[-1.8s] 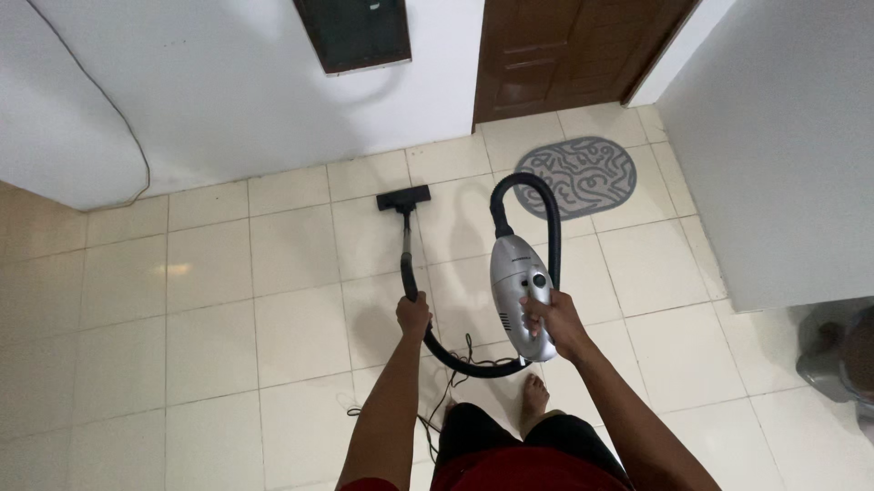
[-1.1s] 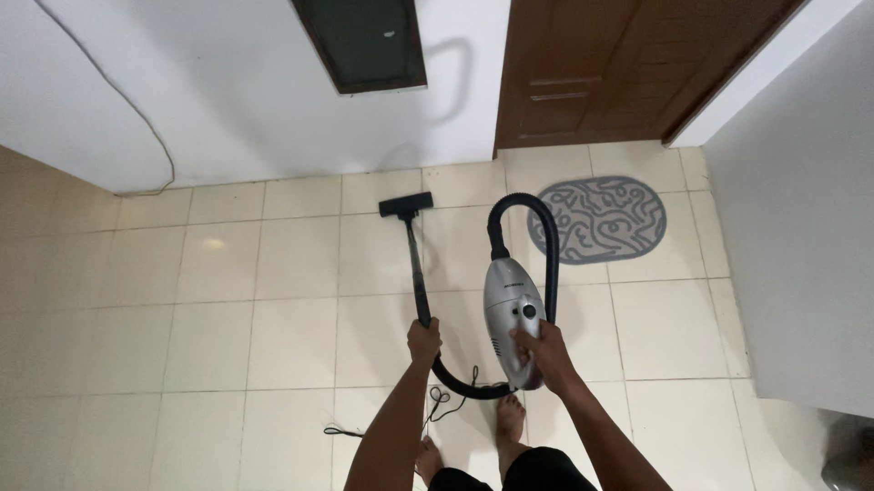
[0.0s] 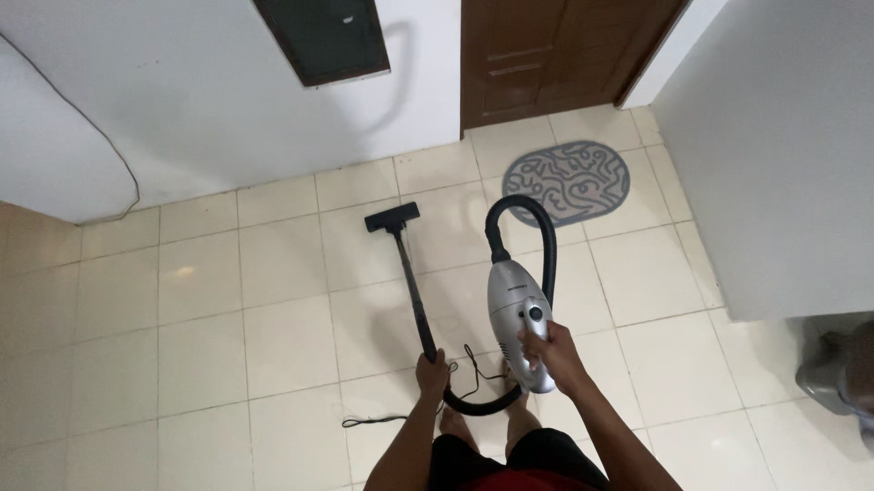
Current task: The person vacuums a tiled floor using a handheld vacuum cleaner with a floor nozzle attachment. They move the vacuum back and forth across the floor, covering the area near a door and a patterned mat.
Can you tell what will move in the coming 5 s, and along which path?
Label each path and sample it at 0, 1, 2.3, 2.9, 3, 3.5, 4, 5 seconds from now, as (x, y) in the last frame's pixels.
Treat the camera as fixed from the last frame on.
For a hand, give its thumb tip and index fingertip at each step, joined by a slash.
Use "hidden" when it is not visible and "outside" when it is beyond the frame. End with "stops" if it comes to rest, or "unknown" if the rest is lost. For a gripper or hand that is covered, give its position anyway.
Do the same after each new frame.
silver handheld vacuum cleaner with black hose and floor nozzle: (520, 323) (509, 297) (507, 287) (500, 255) (498, 247) (496, 250) (479, 281) (467, 230)
left hand: (443, 343)/(440, 355) (431, 291)/(423, 287) (439, 333)/(429, 324) (415, 270)/(404, 267) (410, 262)/(400, 258) (410, 284)/(397, 280) (401, 335)/(385, 329) (386, 263)/(371, 259)
right hand: (522, 334)/(525, 343) (512, 305)/(516, 312) (513, 293)/(522, 305) (504, 259)/(510, 267) (501, 252)/(508, 260) (500, 254)/(508, 263) (484, 284)/(495, 295) (468, 234)/(473, 237)

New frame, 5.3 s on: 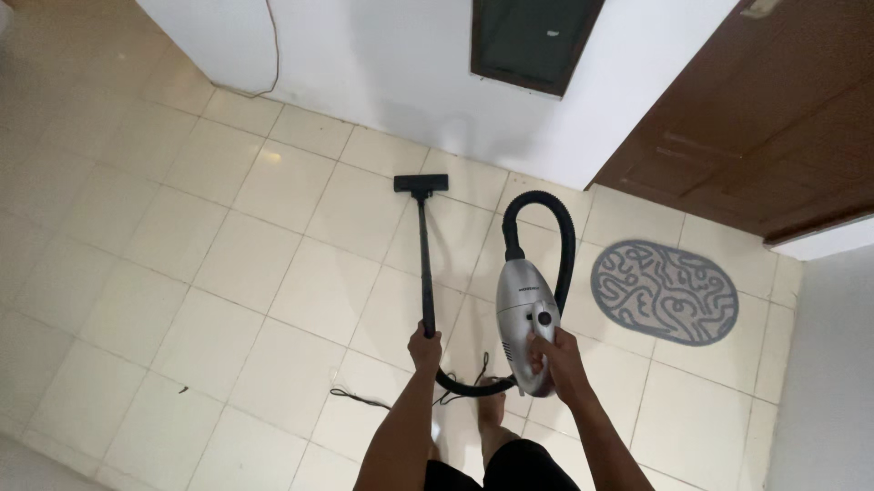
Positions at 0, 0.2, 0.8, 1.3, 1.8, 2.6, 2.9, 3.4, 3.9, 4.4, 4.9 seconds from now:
silver handheld vacuum cleaner with black hose and floor nozzle: (527, 325) (518, 342) (495, 346) (505, 282) (489, 309) (457, 346) (477, 319) (464, 341) (410, 375) (453, 356) (475, 328)
left hand: (440, 327)/(427, 313) (431, 350)/(418, 336) (430, 356)/(418, 341) (429, 298)/(420, 288) (412, 358)/(403, 342) (383, 342)/(376, 323) (398, 297)/(393, 284) (383, 365)/(380, 351) (343, 372)/(339, 355) (389, 326)/(384, 309) (397, 316)/(393, 301)
right hand: (531, 335)/(535, 346) (522, 354)/(526, 367) (496, 357)/(500, 364) (502, 293)/(498, 286) (488, 313)/(485, 307) (449, 360)/(451, 353) (469, 332)/(470, 325) (457, 351)/(457, 345) (395, 389)/(396, 380) (442, 371)/(443, 361) (465, 340)/(465, 333)

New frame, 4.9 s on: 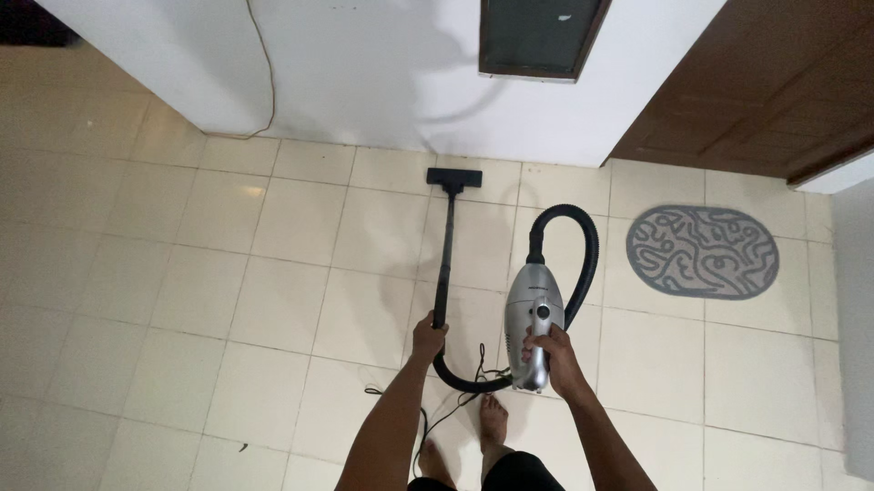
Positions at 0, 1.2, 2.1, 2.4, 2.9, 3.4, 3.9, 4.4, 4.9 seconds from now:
silver handheld vacuum cleaner with black hose and floor nozzle: (534, 323) (486, 357) (521, 343) (512, 369) (493, 369) (511, 307) (499, 316) (461, 358) (464, 319)
left hand: (449, 323)/(441, 309) (406, 363)/(394, 342) (445, 356)/(437, 340) (428, 389)/(418, 369) (430, 387)/(415, 372) (427, 303)/(413, 294) (419, 345)/(404, 334) (400, 401)/(386, 389) (403, 340)/(390, 332)
right hand: (532, 340)/(528, 332) (489, 374)/(484, 366) (524, 360)/(521, 351) (518, 384)/(512, 375) (500, 383)/(494, 375) (517, 325)/(512, 320) (501, 331)/(497, 326) (467, 366)/(469, 368) (467, 334)/(466, 333)

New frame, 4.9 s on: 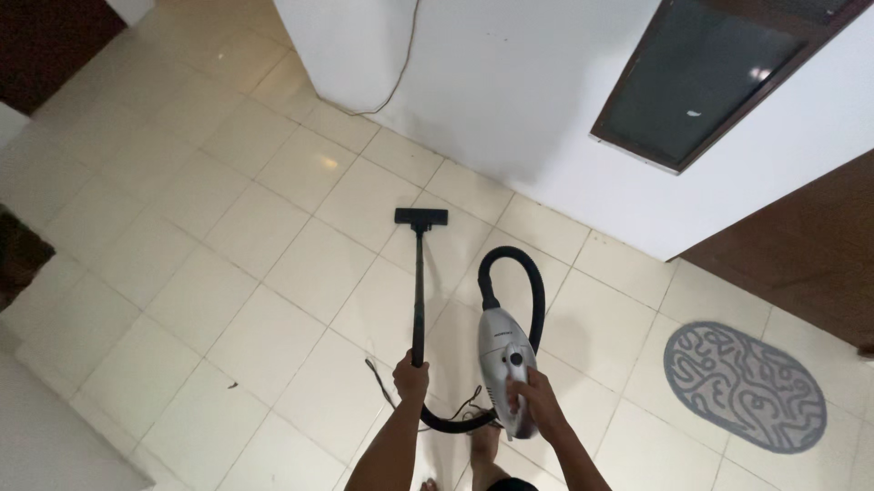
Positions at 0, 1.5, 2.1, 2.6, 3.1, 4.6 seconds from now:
silver handheld vacuum cleaner with black hose and floor nozzle: (505, 367) (502, 384) (518, 335) (520, 365) (518, 415) (514, 375)
left hand: (428, 361)/(417, 348) (444, 393)/(432, 361) (430, 297)/(422, 286) (452, 389)/(438, 368) (446, 458)/(440, 441) (442, 409)/(431, 392)
right hand: (511, 384)/(508, 383) (509, 395)/(507, 395) (526, 349)/(521, 345) (525, 375)/(521, 376) (525, 424)/(526, 423) (517, 387)/(520, 390)

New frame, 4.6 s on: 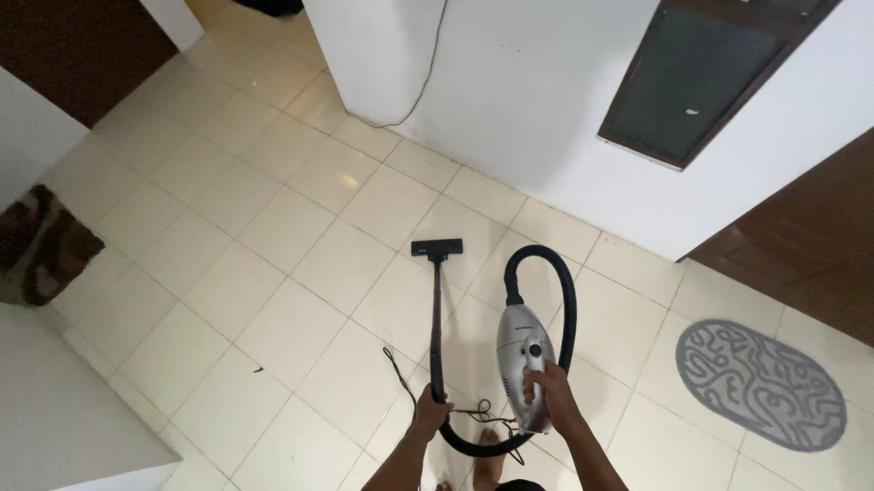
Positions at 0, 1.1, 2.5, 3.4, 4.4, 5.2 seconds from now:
silver handheld vacuum cleaner with black hose and floor nozzle: (524, 364) (540, 377) (533, 412) (540, 398) (415, 424) (488, 388)
left hand: (457, 400)/(446, 385) (471, 370)/(464, 352) (468, 452)/(454, 432) (446, 414)/(432, 401) (360, 383)/(364, 375) (429, 387)/(429, 365)
right hand: (527, 371)/(530, 376) (548, 388)/(545, 388) (556, 451)/(548, 441) (551, 422)/(546, 413) (394, 441)/(394, 443) (475, 403)/(481, 395)

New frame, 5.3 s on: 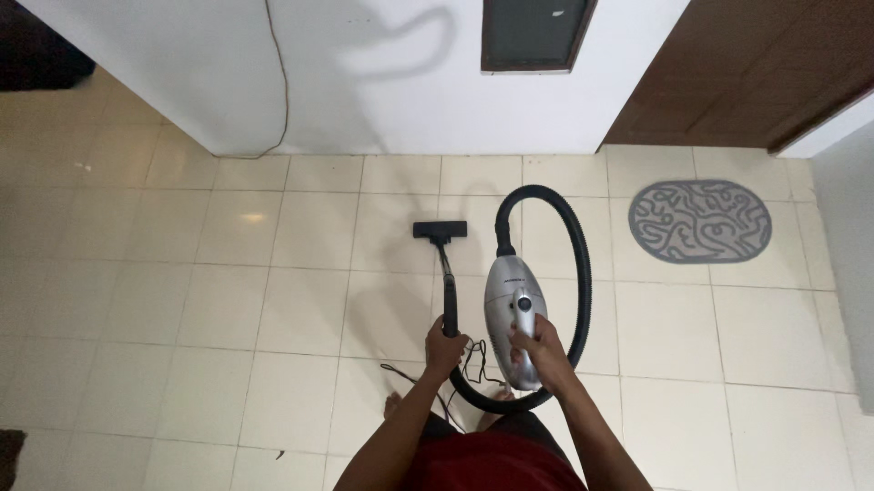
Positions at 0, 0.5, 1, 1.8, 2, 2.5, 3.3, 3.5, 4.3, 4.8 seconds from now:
silver handheld vacuum cleaner with black hose and floor nozzle: (515, 318) (544, 324) (544, 341) (531, 362) (534, 347) (575, 326) (601, 316) (613, 324) (708, 311) (742, 269)
left hand: (465, 335)/(455, 319) (475, 319)/(465, 298) (461, 367)/(460, 347) (454, 368)/(453, 366) (467, 343)/(468, 342) (498, 332)/(496, 332) (514, 309)/(512, 310) (504, 315)/(501, 316) (629, 356)/(626, 356) (649, 295)/(649, 295)
right hand: (510, 333)/(513, 327) (545, 343)/(548, 337) (539, 356)/(541, 350) (530, 371)/(533, 374) (536, 355)/(541, 360) (585, 339)/(585, 336) (612, 324)/(612, 324) (626, 330)/(628, 336) (736, 322)/(733, 322) (769, 274)/(770, 277)

